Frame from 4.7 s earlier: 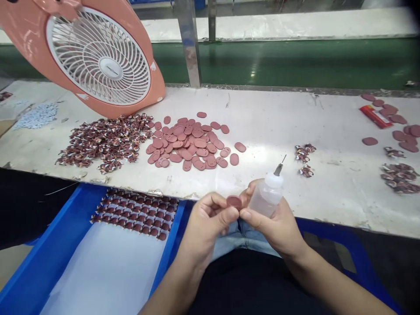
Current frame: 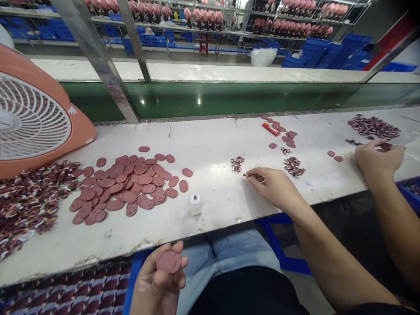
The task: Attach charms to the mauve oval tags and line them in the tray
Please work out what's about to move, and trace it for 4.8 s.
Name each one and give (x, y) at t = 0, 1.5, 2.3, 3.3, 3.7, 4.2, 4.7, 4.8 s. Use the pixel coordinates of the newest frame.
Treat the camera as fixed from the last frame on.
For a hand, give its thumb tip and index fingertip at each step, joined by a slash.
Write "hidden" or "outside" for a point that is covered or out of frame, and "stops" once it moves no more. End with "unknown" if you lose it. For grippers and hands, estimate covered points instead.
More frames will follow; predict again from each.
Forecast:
mauve oval tag: (169, 262) (190, 286) (187, 293) (183, 289) (167, 290) (146, 297) (140, 262) (140, 259)
small brown and white charm: (250, 176) (195, 284) (189, 300) (184, 296) (168, 296) (153, 298) (139, 275) (133, 279)
left hand: (174, 259)/(169, 246) (181, 281)/(201, 288) (181, 287)/(195, 295) (178, 279)/(191, 281) (159, 282)/(176, 282) (132, 296)/(159, 286) (114, 301)/(137, 276) (127, 297)/(130, 286)
right hand: (244, 178)/(244, 177) (203, 285)/(195, 290) (198, 300)/(187, 307) (193, 290)/(187, 301) (175, 291)/(169, 302) (158, 305)/(129, 300) (154, 274)/(141, 275) (151, 274)/(137, 276)

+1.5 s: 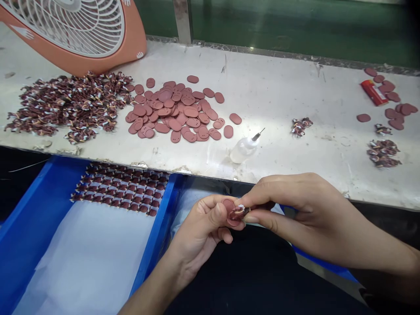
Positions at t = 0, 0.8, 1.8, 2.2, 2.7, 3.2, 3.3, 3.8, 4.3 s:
mauve oval tag: (230, 211) (227, 214) (221, 210) (205, 206) (187, 202) (183, 176) (182, 174) (138, 197) (155, 219)
small brown and white charm: (240, 211) (234, 219) (226, 215) (209, 209) (193, 205) (182, 186) (176, 186) (132, 201) (150, 223)
left hand: (226, 202)/(237, 217) (226, 207)/(230, 219) (220, 201)/(228, 208) (200, 197)/(212, 203) (178, 196)/(197, 200) (163, 193)/(177, 187) (173, 195)/(171, 191) (139, 199)/(138, 201) (154, 221)/(157, 219)
right hand: (248, 214)/(240, 215) (244, 223)/(232, 223) (237, 214)/(229, 219) (216, 208)/(209, 213) (199, 211)/(177, 197) (194, 190)/(185, 185) (190, 189)/(181, 184) (184, 224)/(179, 226) (210, 213)/(203, 217)

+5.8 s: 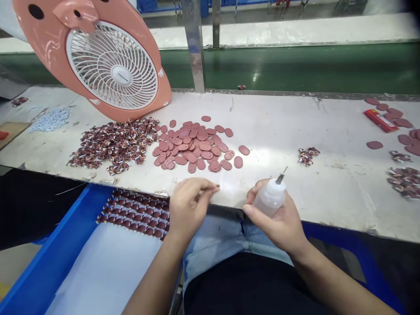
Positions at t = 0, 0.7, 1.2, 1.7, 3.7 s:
clear glue bottle with needle tip: (269, 199) (287, 170) (271, 78) (340, 107) hidden
mauve oval tag: (216, 188) (220, 215) (219, 211) (218, 207) (242, 227)
left hand: (214, 188)/(215, 192) (225, 222)/(218, 207) unknown
right hand: (245, 206)/(252, 197) (258, 169)/(268, 165) (265, 73)/(268, 72) (330, 95)/(330, 98) unknown

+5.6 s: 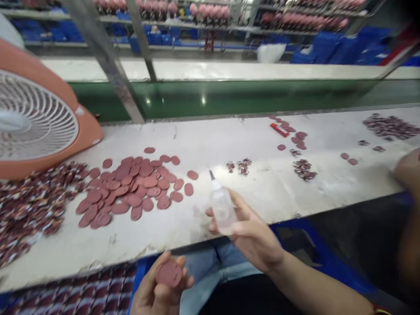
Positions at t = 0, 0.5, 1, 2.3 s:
clear glue bottle with needle tip: (223, 208) (209, 203) stops
mauve oval tag: (169, 274) (173, 273) (177, 272) (206, 280)
small brown and white charm: (230, 166) (232, 166) (241, 156) (211, 281)
right hand: (231, 216)/(216, 197) (236, 170)/(230, 167) (238, 155)/(234, 161) (214, 287)/(206, 289)

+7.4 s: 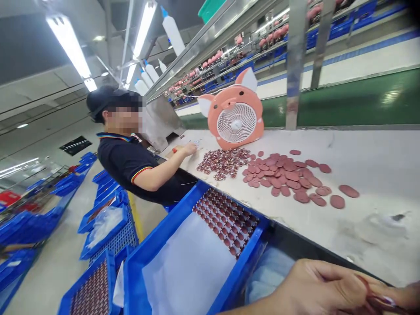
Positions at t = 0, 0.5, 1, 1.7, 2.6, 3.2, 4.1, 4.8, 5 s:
mauve oval tag: (363, 289) (374, 286) (360, 270) (355, 268) (328, 255) (279, 222) (191, 214) stops
small brown and white charm: hidden hidden hidden (366, 276) (339, 259) (271, 226) (189, 214) stops
left hand: (359, 289)/(389, 299) (371, 279)/(410, 306) (363, 267)/(389, 290) (350, 259)/(377, 283) (310, 236)/(354, 258) (274, 225)/(273, 231) (194, 212)/(189, 212) stops

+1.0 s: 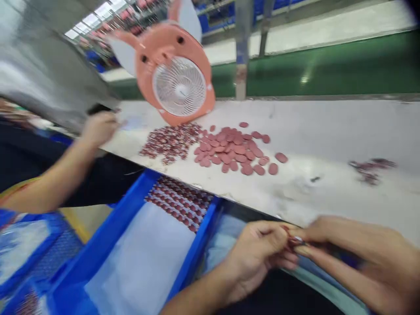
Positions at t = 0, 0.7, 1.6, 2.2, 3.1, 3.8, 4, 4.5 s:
mauve oval tag: (287, 235) (284, 236) (265, 231) (226, 204) (144, 209) stops
small brown and white charm: hidden (292, 242) (273, 233) (219, 211) (141, 210) stops
left hand: (291, 236)/(303, 242) (282, 231)/(298, 243) (251, 217)/(283, 224) (221, 211)/(221, 215) (147, 206)/(142, 207) stops

